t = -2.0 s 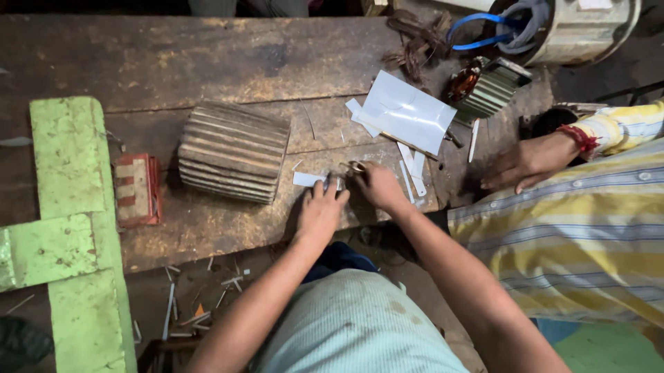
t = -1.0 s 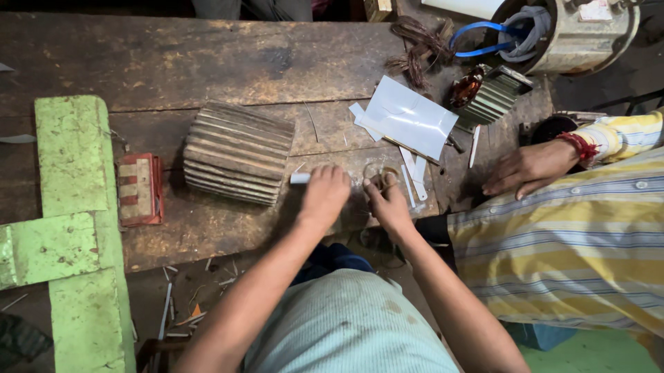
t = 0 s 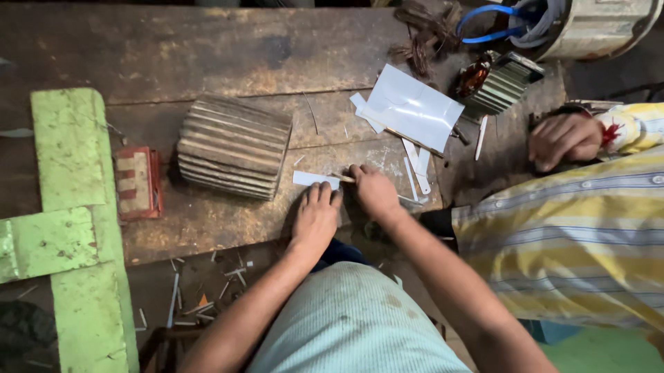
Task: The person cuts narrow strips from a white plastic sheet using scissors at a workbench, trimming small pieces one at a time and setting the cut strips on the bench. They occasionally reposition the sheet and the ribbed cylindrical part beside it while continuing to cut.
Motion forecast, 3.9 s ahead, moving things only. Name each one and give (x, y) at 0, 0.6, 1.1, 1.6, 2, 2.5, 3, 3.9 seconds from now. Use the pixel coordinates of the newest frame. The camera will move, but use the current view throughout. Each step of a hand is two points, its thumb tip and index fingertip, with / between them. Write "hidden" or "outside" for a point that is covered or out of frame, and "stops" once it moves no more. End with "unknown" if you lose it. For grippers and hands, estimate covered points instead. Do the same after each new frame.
brass-handled scissors: (371, 186) (384, 177) stops
ribbed cylindrical motor housing: (234, 148) (234, 148) (243, 149) (245, 126) (245, 130) (245, 131) (245, 131) (254, 143)
white plastic strip: (315, 180) (338, 186) (328, 172) (292, 146) (290, 149) (284, 149) hidden hidden
left hand: (331, 209)/(337, 190) (330, 186)/(326, 174) (253, 144)/(242, 120) (266, 83)/(257, 75) (264, 98)/(258, 86) (262, 105)/(256, 90) (264, 104)/(257, 88) (236, 160)/(193, 158)
right hand: (351, 180)/(350, 169) (340, 202)/(340, 173) (326, 181)/(322, 164) (280, 145)/(284, 133) (275, 148)/(279, 136) (285, 159)/(288, 146) (279, 152)/(281, 141) (305, 121)/(276, 130)

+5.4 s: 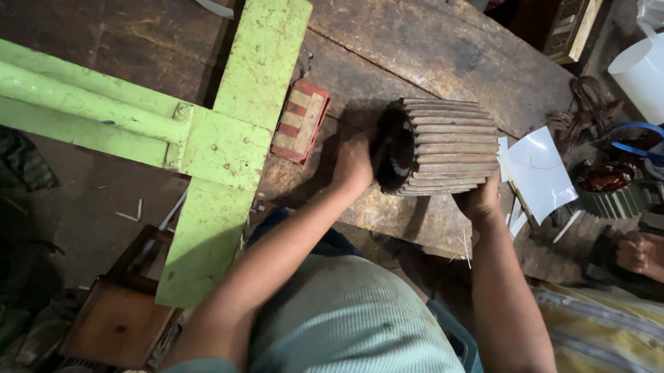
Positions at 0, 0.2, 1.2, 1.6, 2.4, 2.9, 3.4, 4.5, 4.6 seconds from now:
brass-handled scissors: (496, 224) (496, 224) (496, 224) (496, 224) (496, 224) (496, 224) (496, 224) (471, 230) (499, 243)
ribbed cylindrical motor housing: (440, 147) (439, 148) (374, 155) (394, 147) (420, 161) stops
white plastic strip: (502, 147) (502, 147) (502, 147) (502, 147) (438, 166) (417, 253) (406, 218) (569, 210) (592, 212)
left hand: (381, 138)/(379, 131) (386, 161)/(372, 141) (372, 117)/(350, 102) (418, 96)/(392, 79) (404, 174)/(401, 150) (389, 223)/(387, 233) (388, 227)/(379, 222) (547, 235)/(546, 197) (566, 241)/(565, 198)
right hand: (489, 146)/(457, 138) (491, 148)/(458, 138) (415, 197)/(404, 197) (486, 181)/(490, 177) (419, 194)/(433, 176) (435, 260)/(434, 246) (459, 219)/(485, 202) (463, 259)/(453, 257) (482, 277)/(470, 269)

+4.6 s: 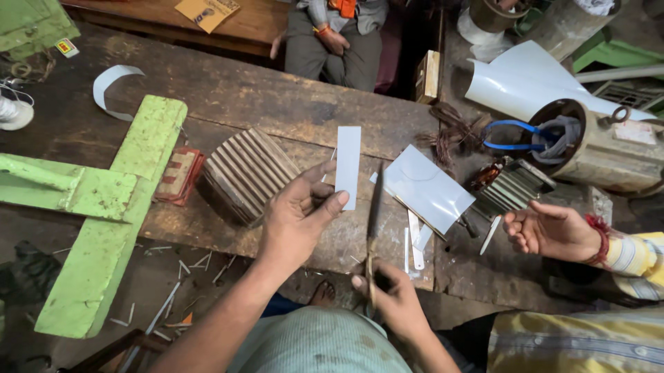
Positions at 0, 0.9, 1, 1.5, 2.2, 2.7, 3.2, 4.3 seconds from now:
brass-handled scissors: (371, 247) (368, 261) (367, 263) (370, 265) (383, 262) (394, 248) (392, 241) (392, 241)
white plastic strip: (348, 168) (374, 156) (374, 155) (378, 157) (396, 182) (367, 197) (355, 268) (341, 280)
left hand: (344, 200)/(334, 165) (362, 191)/(346, 204) (363, 193)/(346, 208) (364, 194)/(347, 212) (381, 219)/(376, 185) (356, 229)/(350, 195) (338, 262)/(337, 244) (346, 255)/(339, 246)
right hand: (358, 283)/(361, 284) (355, 312)/(357, 299) (354, 311)/(358, 300) (351, 307)/(361, 301) (370, 308)/(366, 295) (385, 264)/(400, 264) (368, 250)/(371, 239) (365, 265)/(367, 256)

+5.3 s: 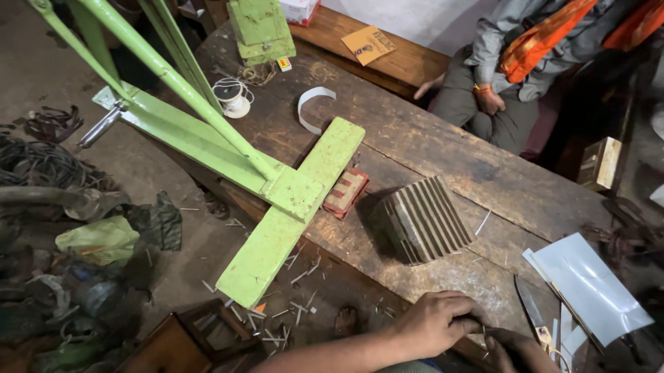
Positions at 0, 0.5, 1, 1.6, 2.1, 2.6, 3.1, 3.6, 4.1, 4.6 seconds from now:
brass-handled scissors: (541, 332) (541, 332) (541, 332) (542, 333) (521, 346) (505, 323) (505, 326) (537, 346) (530, 342) (494, 343)
white plastic strip: (481, 328) (485, 345) (496, 348) (468, 270) (455, 287) (461, 285) (460, 284) (495, 338) (501, 305) (461, 285)
left hand: (477, 328)/(480, 321) (476, 340)/(484, 334) (489, 348)/(485, 339) (490, 304)/(495, 300) (452, 320)/(469, 305) (459, 319)/(474, 305) (461, 320)/(474, 309) (484, 363)/(493, 351) (496, 298)/(499, 293) (452, 317)/(469, 307)
right hand: (488, 341)/(489, 333) (491, 361)/(499, 361) (501, 368)/(512, 366) (517, 356)/(537, 334) (506, 341)/(520, 333) (489, 312)/(494, 308) (495, 313)/(499, 299) (500, 318)/(501, 321) (508, 322)/(505, 328) (477, 322)/(488, 315)

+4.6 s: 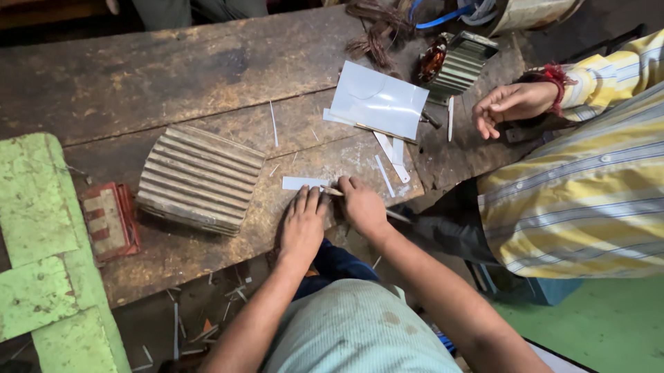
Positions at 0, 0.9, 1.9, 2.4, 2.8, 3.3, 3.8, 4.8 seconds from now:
brass-handled scissors: (359, 201) (361, 167) (366, 171) stops
white plastic strip: (306, 183) (303, 184) (268, 245) (247, 211) (245, 209) (250, 210) (242, 210) hidden
left hand: (320, 214)/(325, 194) (322, 206)/(331, 190) (256, 250)/(252, 244) (229, 270)/(221, 260) (229, 269)/(221, 259) (185, 251)/(178, 243) (174, 249)/(168, 241) (109, 176)/(105, 190)
right hand: (339, 198)/(341, 185) (343, 168)/(349, 154) (278, 256)/(268, 235) (237, 216)/(239, 201) (232, 211)/(239, 197) (248, 218)/(251, 202) (233, 215)/(238, 202) (237, 219)/(240, 207)

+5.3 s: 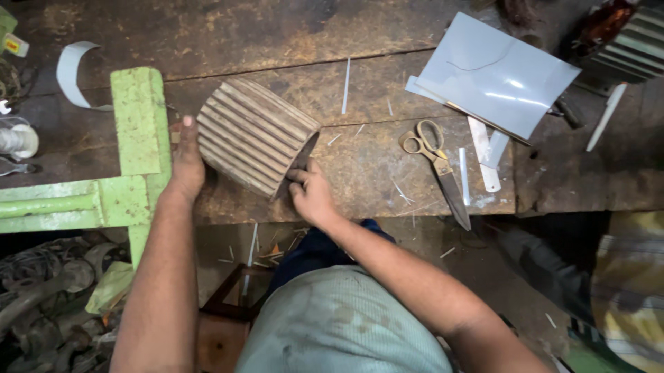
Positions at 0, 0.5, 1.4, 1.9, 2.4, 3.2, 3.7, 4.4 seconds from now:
brass-handled scissors: (441, 164) (441, 164) (441, 164) (441, 164) (439, 152) (403, 202) (366, 235) (363, 247)
white plastic strip: (421, 89) (421, 89) (421, 89) (408, 104) (371, 174) (337, 136) (328, 113) (325, 110)
left hand: (187, 117)/(183, 119) (185, 120)/(203, 123) (186, 119)/(201, 121) (175, 143)/(173, 134) (360, 226)/(361, 199) (330, 172)/(328, 146) (318, 179)/(305, 115) (304, 182)/(292, 189)
right hand: (293, 185)/(286, 172) (295, 181)/(287, 168) (288, 188)/(284, 167) (371, 137)/(382, 112) (429, 161)/(449, 141) (417, 230)/(413, 218) (354, 314)/(358, 275) (329, 304)/(356, 285)

